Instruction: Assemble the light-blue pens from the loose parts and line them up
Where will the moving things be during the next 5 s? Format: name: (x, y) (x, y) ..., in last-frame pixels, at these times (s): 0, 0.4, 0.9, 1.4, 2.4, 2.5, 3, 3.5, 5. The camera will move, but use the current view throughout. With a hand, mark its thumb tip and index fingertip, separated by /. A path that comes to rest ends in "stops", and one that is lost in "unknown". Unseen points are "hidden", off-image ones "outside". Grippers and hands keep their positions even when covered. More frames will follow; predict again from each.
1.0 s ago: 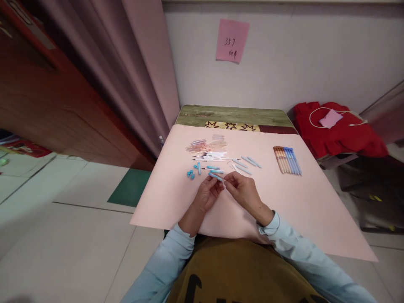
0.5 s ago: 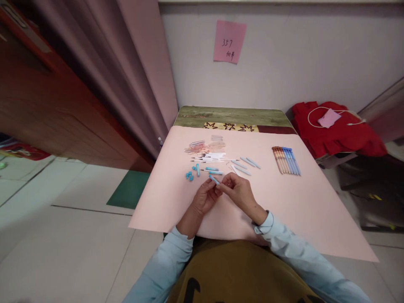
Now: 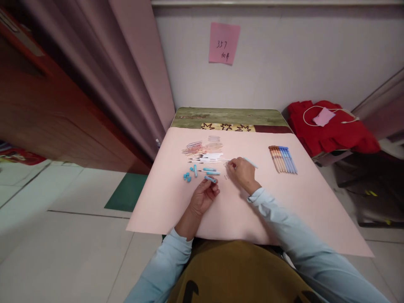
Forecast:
right hand: (231, 164)/(230, 167) (227, 164)/(228, 166) (225, 165)/(226, 169) (234, 175)/(235, 182) (227, 176)/(227, 178) (230, 174)/(231, 177) (219, 178)/(219, 178) (229, 175)/(229, 176) (238, 175)/(236, 173)

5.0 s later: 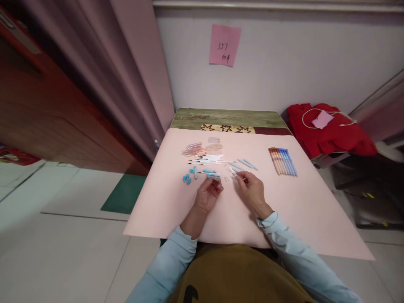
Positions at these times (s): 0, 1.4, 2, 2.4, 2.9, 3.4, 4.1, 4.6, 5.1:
right hand: (238, 177)/(237, 175) (222, 181)/(224, 184) (231, 172)/(230, 180) (243, 178)/(244, 180) (239, 179)/(242, 183) (245, 174)/(246, 174) (245, 178)/(244, 178) (247, 178)/(246, 177) (229, 173)/(227, 172)

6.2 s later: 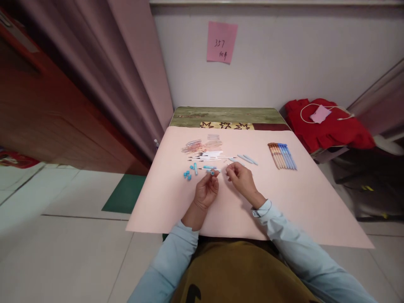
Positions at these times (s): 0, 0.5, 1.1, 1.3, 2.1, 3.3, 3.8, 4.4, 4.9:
light-blue upper pen barrel: (212, 173) (218, 174) (221, 174) (220, 174) (212, 174) (208, 171) (209, 171) (210, 174) (208, 177)
left hand: (210, 175)/(212, 171) (224, 178)/(221, 174) (229, 179)/(225, 176) (227, 179)/(223, 175) (218, 176)/(216, 174) (211, 172)/(209, 172) (213, 173)/(212, 172) (215, 176)/(215, 175) (211, 176)/(210, 176)
right hand: (228, 169)/(228, 172) (230, 175)/(229, 179) (231, 179)/(230, 178) (232, 180)/(230, 177) (232, 168)/(232, 167) (232, 173)/(231, 172) (234, 170)/(233, 172) (225, 177)/(224, 177) (215, 178)/(217, 181)

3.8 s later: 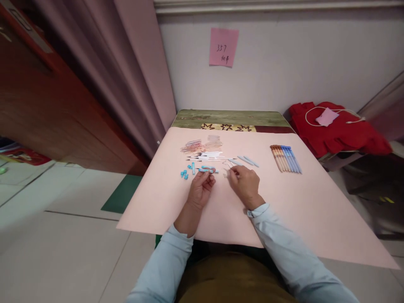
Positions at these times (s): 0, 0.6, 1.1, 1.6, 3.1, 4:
right hand: (232, 171)/(232, 173) (221, 177)/(221, 177) (210, 177)/(213, 180) (232, 157)/(232, 164) (212, 177)/(210, 178) (246, 176)/(245, 178)

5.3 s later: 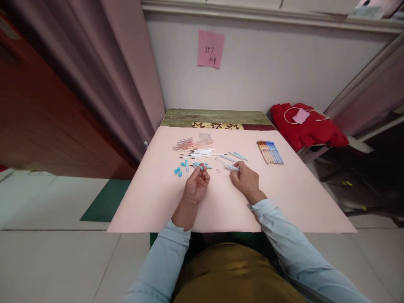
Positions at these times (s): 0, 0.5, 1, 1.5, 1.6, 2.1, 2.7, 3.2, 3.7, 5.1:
pale-blue lower pen barrel: (234, 168) (235, 170) (225, 178) (226, 184) (226, 184) (225, 184) (220, 182) (226, 183) (226, 180) (221, 181)
white pen refill: (226, 166) (226, 166) (216, 171) (213, 176) (213, 176) (214, 176) (211, 172) (214, 177) (215, 175) hidden
left hand: (200, 168)/(202, 165) (202, 168)/(204, 167) (204, 170)/(206, 168) (196, 167)/(197, 167) (196, 167)/(198, 167) (198, 168)/(199, 167) (205, 170)/(207, 169) (204, 169)/(205, 169) (211, 173)/(212, 171) (211, 172)/(214, 173)
right hand: (235, 171)/(235, 167) (236, 171)/(237, 169) (219, 179)/(222, 184) (230, 185)/(228, 188) (230, 185)/(228, 188) (229, 185)/(227, 188) (219, 182)/(220, 184) (222, 184)/(223, 182) (223, 181)/(224, 177) (217, 182)/(221, 183)

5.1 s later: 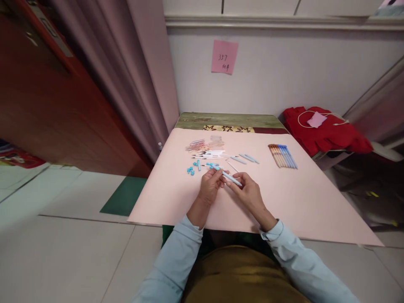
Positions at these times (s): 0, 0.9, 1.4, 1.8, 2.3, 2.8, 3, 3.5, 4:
light-blue upper pen barrel: (217, 169) (222, 171) (224, 171) (224, 170) (231, 162) (232, 168) stops
pale-blue lower pen barrel: (233, 180) (234, 186) (234, 182) (232, 181) (238, 171) (238, 178) (239, 177) (243, 171) (243, 172)
small light-blue pen cap: hidden hidden hidden hidden hidden hidden (192, 157) (224, 158) (225, 159)
left hand: (223, 170)/(226, 172) (227, 173)/(231, 177) (230, 173)/(229, 176) (228, 173)/(226, 180) (216, 167)/(213, 165) (195, 165)/(199, 165) (193, 159)/(195, 157) (224, 155)/(225, 155) (225, 156)/(226, 154)
right hand: (229, 181)/(233, 182) (232, 181)/(230, 192) (232, 183)/(237, 187) (230, 183)/(233, 190) (239, 176)/(238, 180) (240, 182)/(238, 186) (240, 181)/(238, 184) (247, 173)/(244, 174) (247, 175)/(244, 176)

